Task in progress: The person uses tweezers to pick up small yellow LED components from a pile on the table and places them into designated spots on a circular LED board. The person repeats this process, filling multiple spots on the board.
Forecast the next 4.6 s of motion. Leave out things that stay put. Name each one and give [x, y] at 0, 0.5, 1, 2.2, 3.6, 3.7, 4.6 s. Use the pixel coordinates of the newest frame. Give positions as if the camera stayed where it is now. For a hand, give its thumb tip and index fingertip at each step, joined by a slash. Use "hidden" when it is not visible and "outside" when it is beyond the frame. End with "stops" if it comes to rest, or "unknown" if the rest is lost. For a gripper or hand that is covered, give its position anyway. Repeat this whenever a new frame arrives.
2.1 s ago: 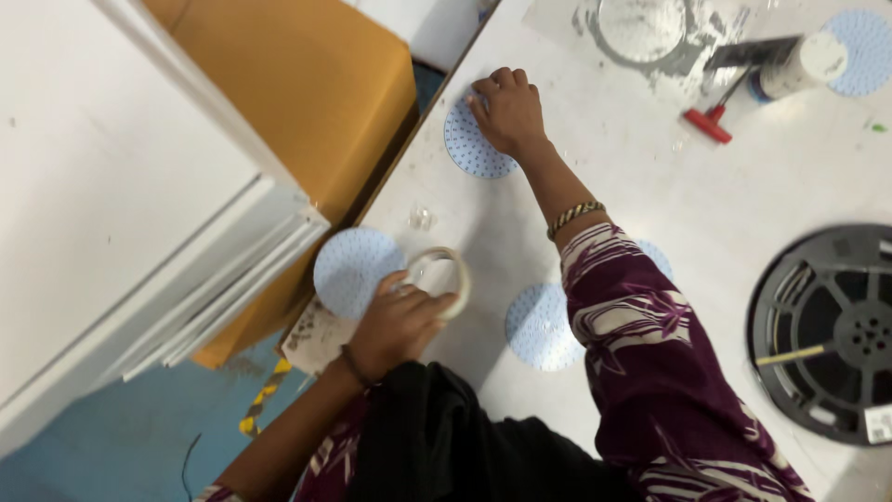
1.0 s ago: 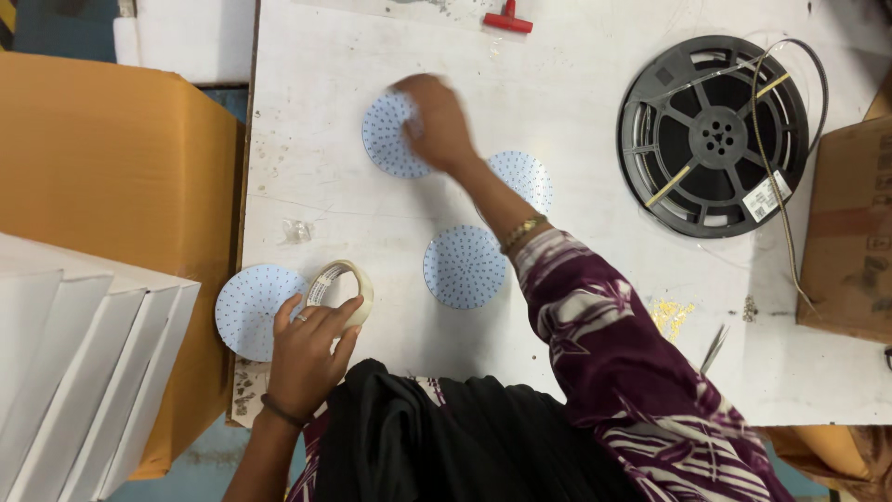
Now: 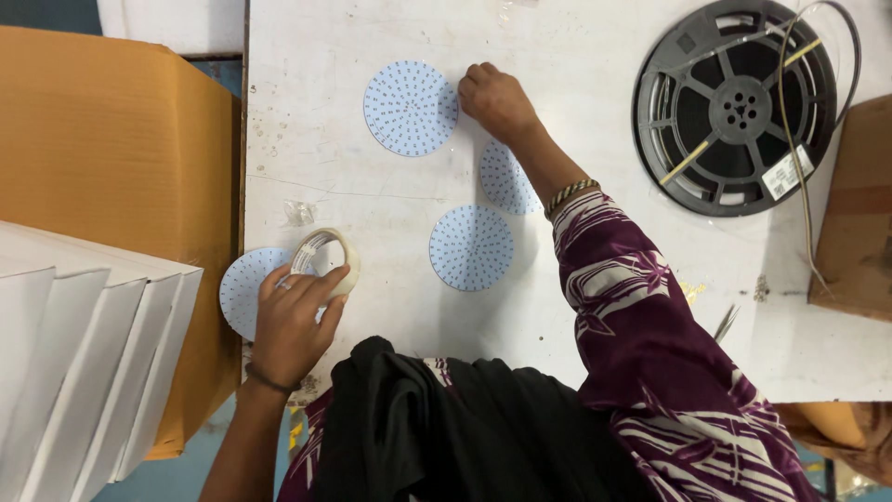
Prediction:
roll of tape: [325, 264] [344, 243] [339, 250] [314, 249] [400, 177] [390, 180] [390, 180]
round pale blue LED board: [411, 107] [443, 113] [443, 113] [435, 77] [404, 224] stops
left hand: [346, 296]/[349, 266] [374, 284]/[384, 257] [371, 283]/[379, 256] [350, 258]/[352, 226] [423, 212]/[441, 196] [460, 247]/[476, 212] [460, 321]/[467, 268]
right hand: [466, 92]/[473, 91] [639, 251]/[640, 250] [580, 273]/[580, 258] [377, 66]/[378, 47] [608, 317]/[610, 299] [606, 318]/[617, 307] [570, 299]/[576, 260]

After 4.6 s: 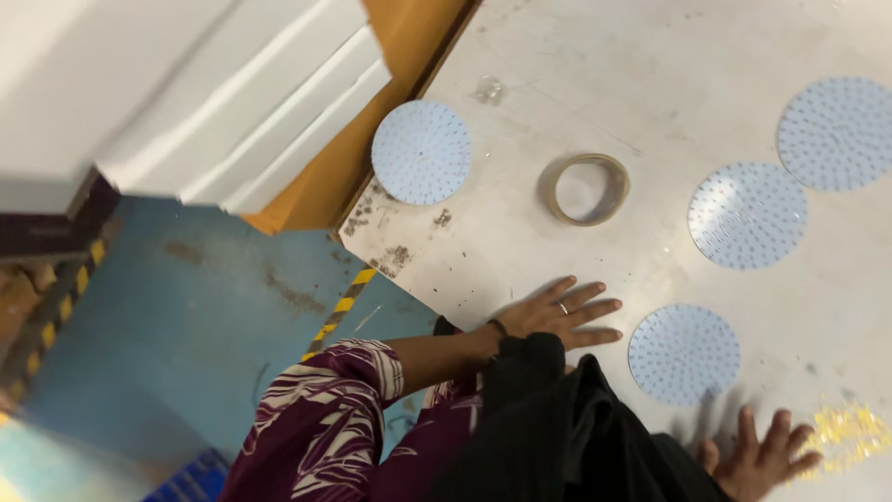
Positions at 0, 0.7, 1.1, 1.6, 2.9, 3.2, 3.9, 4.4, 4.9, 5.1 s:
metal tweezers: [845, 467] [845, 467] [845, 467] [845, 467] [845, 467] [845, 467] outside outside outside outside
pile of small yellow LEDs: [847, 435] [821, 395] [816, 388] [808, 377] stops
left hand: [577, 371]/[624, 330] outside/[758, 443] [747, 400]/[779, 350] [601, 279]/[646, 277] [404, 260]/[439, 250] [447, 271]/[475, 259] unknown
right hand: [709, 440]/[750, 407] [853, 456]/[847, 413] [863, 342]/[815, 291] outside/[593, 457] [666, 460]/[675, 411] [726, 430]/[742, 375] outside/[890, 495] outside outside outside

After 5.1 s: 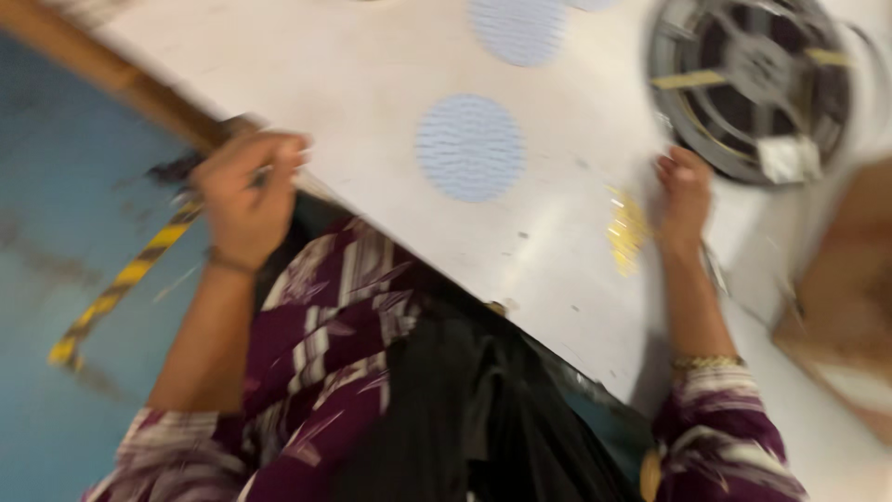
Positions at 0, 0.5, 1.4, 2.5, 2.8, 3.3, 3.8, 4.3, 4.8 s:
metal tweezers: [714, 269] [714, 269] [714, 269] [690, 198] [720, 193] [758, 246] [732, 292] [679, 277] [734, 210]
pile of small yellow LEDs: [626, 229] [626, 229] [626, 229] [626, 229] [626, 229] [626, 229] [626, 229] [626, 229] [634, 193]
left hand: [292, 130]/[302, 133] [291, 107]/[297, 98] [426, 52]/[431, 49] [439, 31]/[443, 21] [444, 6]/[441, 16] outside/[435, 10] [526, 99]/[525, 97] [534, 130]/[535, 127] [536, 131]/[538, 132]
right hand: [683, 164]/[673, 148] [657, 185]/[603, 185] [653, 249]/[637, 231] [669, 206]/[688, 200] [686, 204]/[693, 199] [680, 229]/[677, 225] [728, 271]/[724, 272] [653, 280]/[619, 266] [734, 226]/[694, 212]

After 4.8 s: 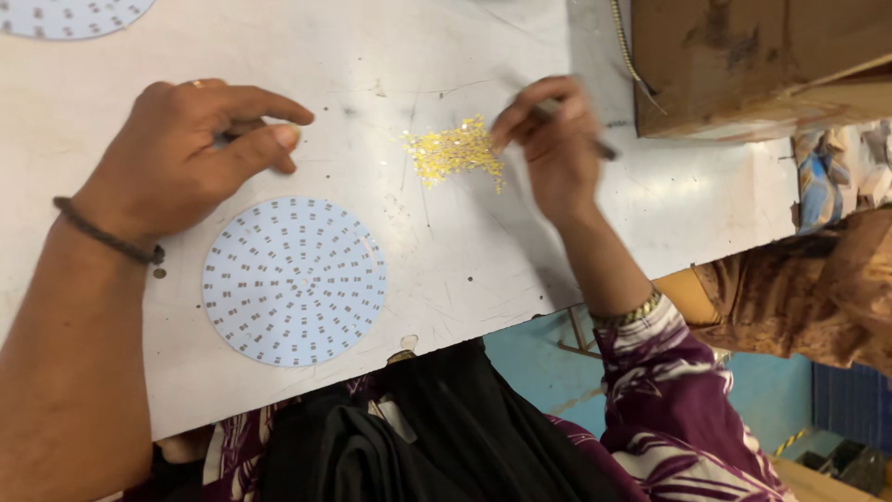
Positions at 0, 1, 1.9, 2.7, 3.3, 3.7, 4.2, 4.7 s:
metal tweezers: [569, 123] [511, 294] [474, 282] [399, 323] [376, 313] [487, 254] [489, 265] [473, 274]
pile of small yellow LEDs: [454, 152] [431, 140] stops
small yellow LED: hidden hidden hidden [314, 297] [290, 297] stops
left hand: [291, 137]/[298, 119] [245, 118]/[245, 133] [257, 159]/[267, 146] [284, 188]/[301, 166] [286, 188]/[297, 165] [284, 184]/[311, 172] [292, 179]/[317, 163] [295, 184]/[316, 159]
right hand: [575, 105]/[528, 101] [482, 290]/[476, 263] [451, 275]/[456, 264] [366, 320]/[382, 307] [347, 315]/[356, 301] [464, 243]/[473, 241] [459, 255]/[472, 250] [446, 266]/[459, 261]

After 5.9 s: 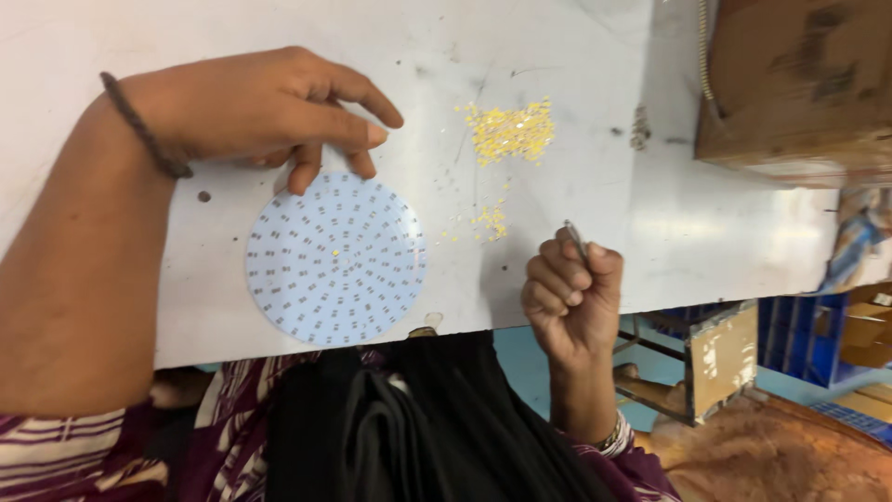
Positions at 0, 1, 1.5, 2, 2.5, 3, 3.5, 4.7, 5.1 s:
metal tweezers: [578, 244] [436, 293] [517, 278] [509, 272] [571, 241] [412, 292] [403, 291] [512, 274] [506, 282]
left hand: [377, 138]/[397, 122] [372, 143]/[381, 119] [374, 141]/[385, 114] [372, 141]/[389, 114] [363, 141]/[385, 115] [358, 145]/[379, 119] [365, 145]/[381, 117] [372, 132]/[397, 108] [379, 136]/[397, 98]
right hand: [598, 246]/[583, 255] [407, 286]/[417, 274] [499, 266]/[506, 261] [485, 263]/[495, 248] [590, 245]/[575, 260] [389, 281]/[400, 271] [371, 283]/[382, 268] [490, 264]/[503, 252] [483, 270]/[495, 264]

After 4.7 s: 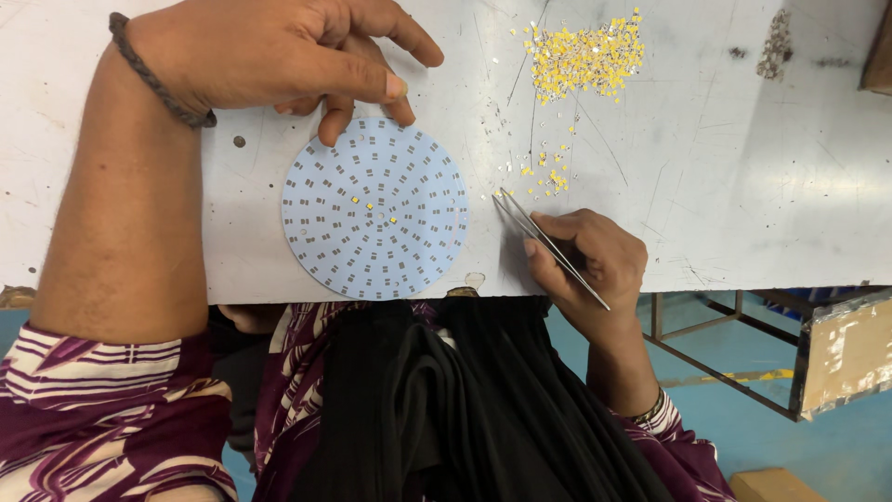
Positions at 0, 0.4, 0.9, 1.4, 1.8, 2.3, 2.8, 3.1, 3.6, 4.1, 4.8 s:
metal tweezers: [553, 251] [544, 260] [402, 249] [596, 241] [572, 256] [568, 255] [480, 286] [572, 268] [557, 256] [463, 281] [585, 258]
small yellow LED: [503, 191] [483, 200] [339, 193] stops
small yellow LED: hidden hidden hidden hidden hidden [511, 194] [416, 237] stops
small yellow LED: hidden hidden hidden hidden hidden hidden hidden hidden [496, 200] [396, 228] [416, 227]
left hand: [393, 87]/[427, 59] [397, 91]/[425, 47] [379, 100]/[413, 60] [383, 103]/[424, 69] [395, 95]/[429, 63] [405, 96]/[439, 58] [390, 112]/[417, 57] [385, 89]/[424, 53] [390, 91]/[428, 61] [390, 107]/[410, 53] [401, 98]/[436, 70]
right hand: [529, 238]/[545, 225] [518, 244]/[533, 239] [377, 237]/[389, 226] [573, 211]/[576, 208] [545, 243]/[564, 238] [541, 241]/[557, 231] [449, 276]/[462, 263] [533, 241]/[546, 235] [531, 246]/[543, 234] [434, 271]/[445, 254] [566, 237]/[581, 236]

